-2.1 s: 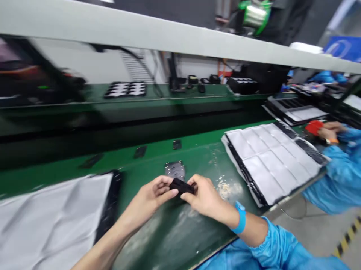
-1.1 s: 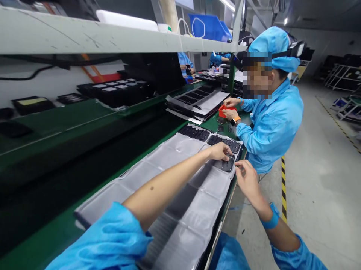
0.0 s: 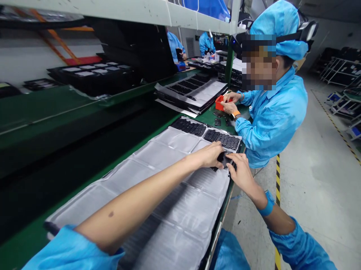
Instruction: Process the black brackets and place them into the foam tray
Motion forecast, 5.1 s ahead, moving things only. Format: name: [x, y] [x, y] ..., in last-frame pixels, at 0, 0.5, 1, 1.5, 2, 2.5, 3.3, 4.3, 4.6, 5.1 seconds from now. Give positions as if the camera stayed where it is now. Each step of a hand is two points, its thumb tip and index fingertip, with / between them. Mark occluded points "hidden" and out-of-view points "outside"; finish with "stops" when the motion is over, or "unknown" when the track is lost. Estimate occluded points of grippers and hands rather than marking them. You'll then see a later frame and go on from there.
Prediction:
stack of black brackets: [224, 159] [221, 158] [220, 158] [219, 157] [216, 157] [217, 156] [213, 155] [217, 157] stops
left hand: [222, 168]/[223, 157] [213, 168]/[217, 154] [202, 158]/[209, 158] [207, 150]/[214, 155] [212, 167]/[214, 152] [210, 159]/[213, 150] [204, 143]/[204, 139] [208, 152]/[210, 146] [171, 154]/[172, 149] outside
right hand: [229, 164]/[223, 157] [227, 165]/[222, 156] [222, 166]/[220, 151] [217, 165]/[218, 149] [219, 164]/[216, 145] [219, 162]/[212, 143] [205, 163]/[209, 142] [226, 163]/[220, 152] [229, 156]/[222, 149] outside/[150, 269]

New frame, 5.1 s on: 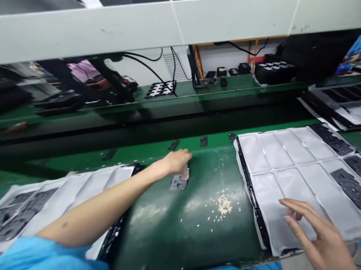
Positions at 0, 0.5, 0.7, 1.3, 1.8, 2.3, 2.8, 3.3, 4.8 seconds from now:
stack of black brackets: [180, 178] [179, 178] [185, 185] [339, 193] outside [351, 202] [357, 209] [354, 213] outside
left hand: [185, 178]/[193, 165] [177, 185]/[178, 182] [190, 190]/[191, 189] [330, 177]/[318, 175] [347, 170]/[340, 167] [351, 197]/[337, 188] [338, 164]/[338, 162] [322, 162]/[329, 162] [345, 193]/outside
right hand: [288, 218]/[280, 203] [213, 219]/[204, 210] [204, 214]/[206, 191] [341, 196]/[331, 194] outside [360, 205]/[354, 200] outside/[354, 204] outside/[352, 209] outside

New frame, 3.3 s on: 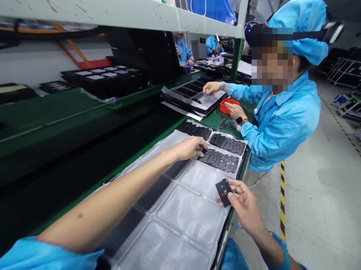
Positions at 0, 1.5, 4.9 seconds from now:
stack of black brackets: [222, 161] [227, 161] [218, 167]
stack of black brackets: [225, 192] [234, 158] hidden
left hand: [203, 155]/[207, 151] [224, 168]/[231, 155] [174, 268]/outside
right hand: [227, 190]/[227, 183] [232, 160]/[229, 151] outside/[165, 265]

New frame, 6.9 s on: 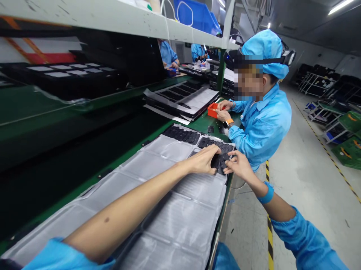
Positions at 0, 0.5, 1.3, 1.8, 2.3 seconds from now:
stack of black brackets: [220, 164] [219, 165] [211, 164] [207, 164] [204, 163]
left hand: [215, 169]/[221, 158] [216, 171]/[222, 159] [201, 166]/[208, 155] [196, 166]/[206, 156] [195, 159]/[198, 151]
right hand: [225, 163]/[227, 156] [224, 162]/[223, 161] [226, 165]/[220, 164] [220, 168]/[207, 165] [217, 170]/[209, 164]

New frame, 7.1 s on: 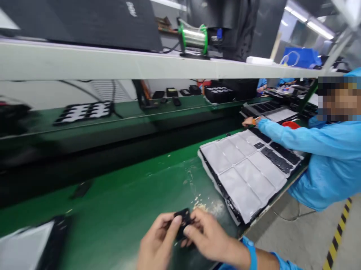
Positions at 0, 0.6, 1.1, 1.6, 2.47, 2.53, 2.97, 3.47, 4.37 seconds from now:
black bracket with cutouts: [182, 223] [184, 225] [173, 229] [161, 229] [190, 208] [191, 207] [193, 205] [191, 207] [196, 204]
right hand: [184, 229]/[187, 227] [189, 218]/[187, 223] [181, 225]/[182, 235] [168, 225]/[167, 237] [195, 203]/[192, 219] [196, 202]/[193, 217] [199, 200]/[196, 215] [198, 201]/[197, 217] [201, 202]/[198, 214]

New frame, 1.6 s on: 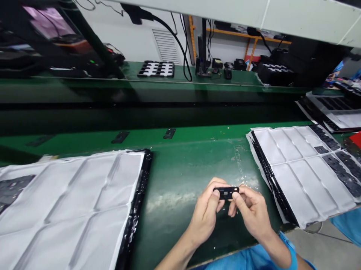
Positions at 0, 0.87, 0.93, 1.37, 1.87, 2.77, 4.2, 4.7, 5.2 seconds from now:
black bracket with cutouts: [226, 193] [247, 185] [248, 185] [248, 183] [246, 183] [250, 183] [254, 178] [250, 183] [255, 183]
left hand: [220, 188]/[231, 194] [243, 179]/[245, 184] [245, 179]/[246, 183] [245, 178]/[245, 181] [243, 178]/[244, 182] [246, 182]/[248, 179] [246, 180]/[247, 184] [252, 188]/[248, 198] unknown
right hand: [232, 192]/[228, 201] [257, 184]/[248, 195] [258, 183]/[249, 194] [259, 182]/[250, 193] [257, 182]/[250, 195] [257, 184]/[252, 193] [261, 180]/[255, 189] [263, 175]/[252, 182] [266, 179]/[252, 181]

